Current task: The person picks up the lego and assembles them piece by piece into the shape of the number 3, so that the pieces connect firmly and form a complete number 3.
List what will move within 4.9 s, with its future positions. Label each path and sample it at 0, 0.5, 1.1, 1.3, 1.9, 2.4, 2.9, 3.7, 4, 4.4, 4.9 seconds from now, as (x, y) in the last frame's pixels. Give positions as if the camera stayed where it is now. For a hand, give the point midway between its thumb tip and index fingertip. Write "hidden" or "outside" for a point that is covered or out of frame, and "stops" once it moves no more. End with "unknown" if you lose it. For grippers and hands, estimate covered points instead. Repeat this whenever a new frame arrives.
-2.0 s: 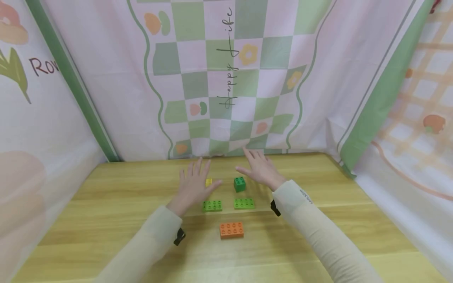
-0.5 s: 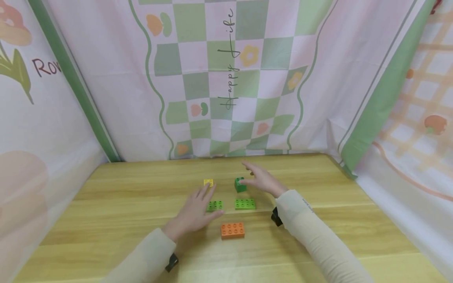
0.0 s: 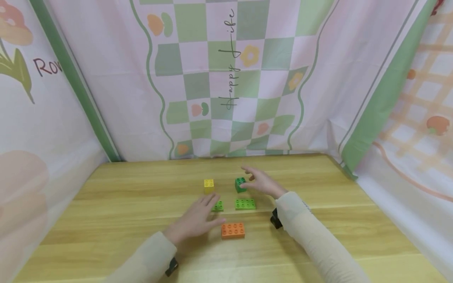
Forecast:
left hand: (231, 206) (234, 212) (237, 220) (238, 222) (238, 229) stops
right hand: (250, 176) (250, 178) (251, 180) (251, 181) (252, 181) (252, 181) (252, 180) (254, 179) (254, 180) (255, 183) (255, 187)

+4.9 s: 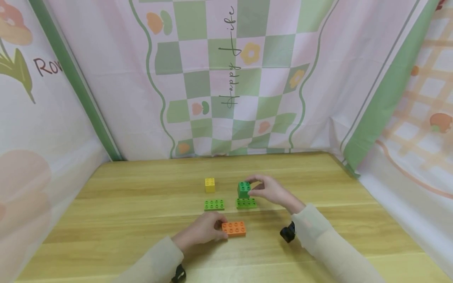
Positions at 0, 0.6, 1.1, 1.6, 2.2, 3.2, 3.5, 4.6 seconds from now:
dark green square lego brick: (243, 190) (244, 198) (244, 204) (244, 208) (242, 212) (240, 221) stops
right hand: (256, 186) (256, 194) (256, 200) (255, 204) (253, 209) (250, 218) stops

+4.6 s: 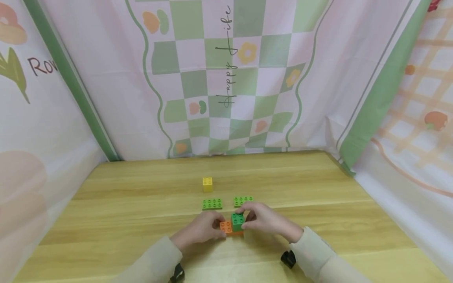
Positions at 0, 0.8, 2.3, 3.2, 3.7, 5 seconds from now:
right hand: (248, 220) (247, 219) (254, 200) (259, 193) (260, 194) (258, 202)

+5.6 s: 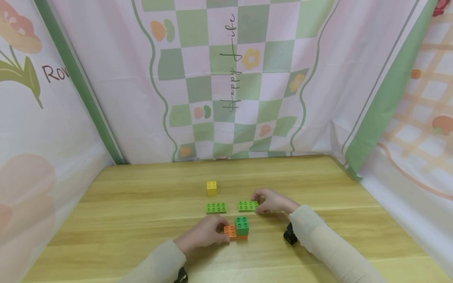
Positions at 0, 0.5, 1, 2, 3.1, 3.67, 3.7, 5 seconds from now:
light green flat lego plate: (248, 206) (248, 205) (247, 203) (246, 202) (242, 208) (240, 213) (240, 213) (236, 220)
right hand: (263, 207) (263, 206) (263, 203) (261, 203) (258, 209) (255, 214) (255, 214) (252, 219)

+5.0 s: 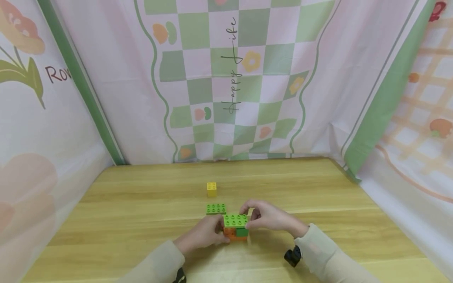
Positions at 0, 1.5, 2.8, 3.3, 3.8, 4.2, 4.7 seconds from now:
left hand: (238, 235) (238, 235) (238, 235) (238, 235) (238, 235) (238, 235) (230, 220)

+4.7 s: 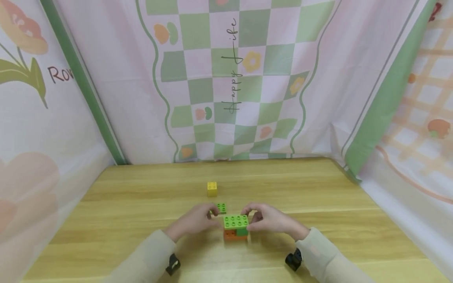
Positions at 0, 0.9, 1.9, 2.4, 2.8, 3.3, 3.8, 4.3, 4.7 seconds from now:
yellow square lego brick: (212, 189) (212, 189) (212, 189) (212, 189) (213, 189) (212, 188) (214, 188) (219, 191) (225, 191)
left hand: (230, 220) (220, 190) (219, 186) (220, 186) (221, 187) (220, 187) (222, 188) (227, 189) (234, 189)

